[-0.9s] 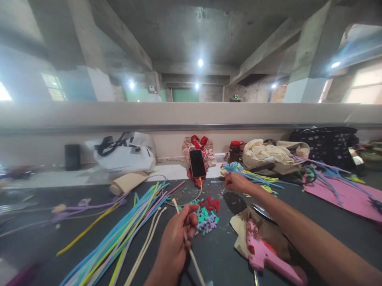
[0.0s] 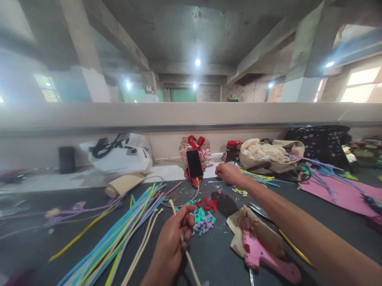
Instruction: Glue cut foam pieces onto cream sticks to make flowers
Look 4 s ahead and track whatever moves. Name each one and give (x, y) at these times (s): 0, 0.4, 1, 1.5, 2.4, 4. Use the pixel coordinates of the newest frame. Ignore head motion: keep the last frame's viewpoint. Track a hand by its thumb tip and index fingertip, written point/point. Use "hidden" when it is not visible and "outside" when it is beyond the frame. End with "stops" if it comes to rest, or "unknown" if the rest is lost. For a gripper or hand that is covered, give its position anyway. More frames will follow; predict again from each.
cream stick: (186, 249) (186, 250) (186, 256) (188, 262) (188, 262) (191, 259)
pink hot glue gun: (261, 256) (261, 256) (261, 256) (261, 256) (276, 222) (239, 205)
beige cloth scrap: (253, 232) (253, 232) (253, 232) (253, 232) (255, 225) (253, 273)
left hand: (188, 208)/(194, 209) (189, 208)/(195, 209) (194, 207)/(201, 213) (199, 212)/(202, 216) (202, 214)/(206, 215) (206, 213)/(210, 220)
right hand: (217, 177)/(216, 174) (221, 194)/(220, 189) (219, 186)/(219, 184) (260, 221)/(260, 227) (276, 222)/(268, 229) (235, 207)/(226, 208)

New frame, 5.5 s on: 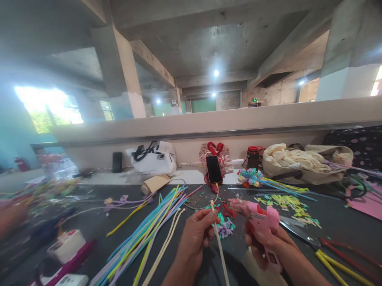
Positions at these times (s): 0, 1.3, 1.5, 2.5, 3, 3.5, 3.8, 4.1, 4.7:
cream stick: (220, 245) (220, 247) (220, 246) (221, 246) (240, 243) (240, 242) (239, 242) (222, 223) (225, 231)
pink hot glue gun: (261, 223) (255, 222) (254, 223) (261, 218) (254, 221) (253, 220) (251, 219) (262, 215) (279, 220)
left hand: (217, 212)/(217, 215) (219, 214)/(220, 213) (219, 215)/(220, 214) (221, 211)/(219, 217) (262, 256)/(258, 255) (262, 256)/(259, 255) (260, 254)/(258, 254) (228, 217)/(235, 234) (230, 220)/(231, 234)
right hand: (253, 232)/(244, 230) (248, 238)/(249, 253) (247, 237)/(246, 253) (261, 209)/(245, 225) (256, 210)/(238, 223) unknown

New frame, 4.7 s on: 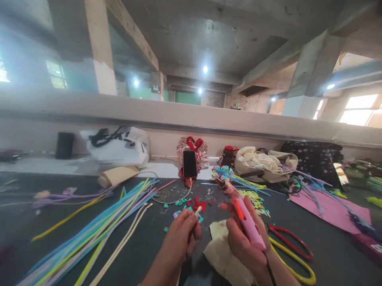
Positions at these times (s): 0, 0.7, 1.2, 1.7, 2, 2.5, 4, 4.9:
cream stick: (192, 225) (205, 237) (207, 237) (204, 233) (203, 230) (184, 244) (188, 241) (187, 241)
pink hot glue gun: (242, 213) (220, 212) (221, 209) (222, 208) (229, 207) (225, 213) (222, 214) (221, 214)
left hand: (198, 214)/(198, 228) (225, 239)/(226, 238) (225, 235)/(228, 236) (227, 241)/(224, 228) (214, 224)/(216, 231) (194, 210)/(194, 218) (191, 209)/(189, 216) (190, 209)/(189, 216)
right hand: (243, 198)/(224, 205) (227, 211)/(211, 212) (224, 209)/(207, 214) (217, 215)/(205, 219) (225, 206)/(212, 210) (222, 211)/(209, 221) (214, 219)/(213, 237) (213, 219)/(216, 250)

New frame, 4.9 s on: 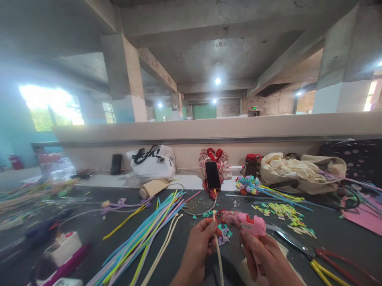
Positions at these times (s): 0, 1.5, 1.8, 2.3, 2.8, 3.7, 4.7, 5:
cream stick: (219, 253) (218, 253) (219, 252) (215, 256) (214, 263) (208, 259) (215, 263) (216, 263)
pink hot glue gun: (249, 227) (251, 227) (252, 226) (253, 229) (255, 265) (259, 273) stops
small lilac foam piece: hidden hidden hidden hidden hidden (217, 220) (221, 229) (221, 229)
left hand: (218, 221)/(218, 228) (219, 222)/(218, 229) (220, 222)/(219, 230) (213, 217)/(213, 222) (213, 217)/(215, 220) (212, 221)/(215, 225) (221, 231)/(219, 242) (222, 230)/(221, 243)
right hand: (243, 232)/(249, 266) (244, 231)/(246, 256) (245, 231)/(246, 255) (250, 242)/(252, 250) (264, 260)/(259, 256) (225, 222)/(220, 225) (221, 236)/(224, 238) (221, 233)/(223, 237)

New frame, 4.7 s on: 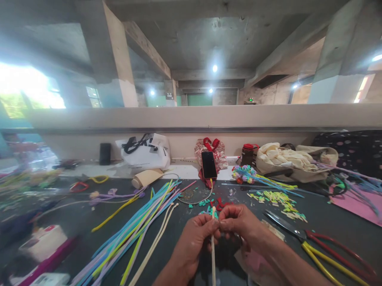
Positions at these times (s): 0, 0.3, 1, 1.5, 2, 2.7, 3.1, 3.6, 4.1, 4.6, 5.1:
cream stick: (213, 251) (214, 252) (211, 249) (214, 222) (214, 223) (215, 225) (216, 225) (216, 225) (203, 245) (204, 249) (205, 244)
small lilac foam piece: (218, 218) (219, 218) (225, 211) (223, 215) (221, 219) (218, 221) (219, 221) (219, 220) (215, 217) stops
right hand: (219, 225)/(221, 227) (220, 223)/(221, 226) (226, 212)/(228, 215) (225, 215)/(226, 220) (224, 220)/(225, 224) (220, 221)/(222, 225) (221, 221)/(223, 225) (221, 219)/(225, 225) (221, 215)/(217, 212) (218, 222)/(214, 222) (221, 215)/(216, 210)

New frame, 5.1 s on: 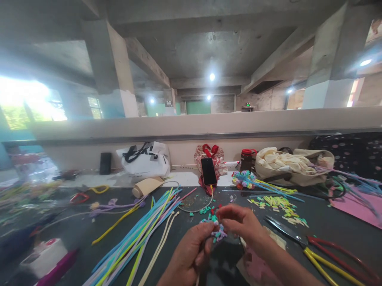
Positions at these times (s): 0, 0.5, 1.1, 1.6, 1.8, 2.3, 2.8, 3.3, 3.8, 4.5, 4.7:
small lilac foam piece: (216, 224) (215, 223) (216, 224) (213, 217) (204, 210) (211, 214) (215, 218) (214, 221) (214, 224) (217, 228) (217, 230)
left hand: (215, 223)/(218, 233) (214, 221)/(213, 235) (217, 222)/(219, 235) (211, 220)/(215, 226) (205, 217)/(209, 220) (214, 221)/(214, 225) (216, 222)/(216, 231) (217, 224)/(215, 226) (217, 226)/(217, 230) (221, 228)/(221, 238) (219, 232)/(220, 240)
right hand: (221, 222)/(217, 217) (214, 227)/(212, 227) (218, 226)/(213, 223) (219, 217)/(218, 225) (210, 235)/(212, 249) (207, 247)/(213, 260) (218, 222)/(214, 218) (218, 224)/(213, 225) (216, 228)/(212, 231) (224, 232)/(211, 225) (222, 235)/(210, 231)

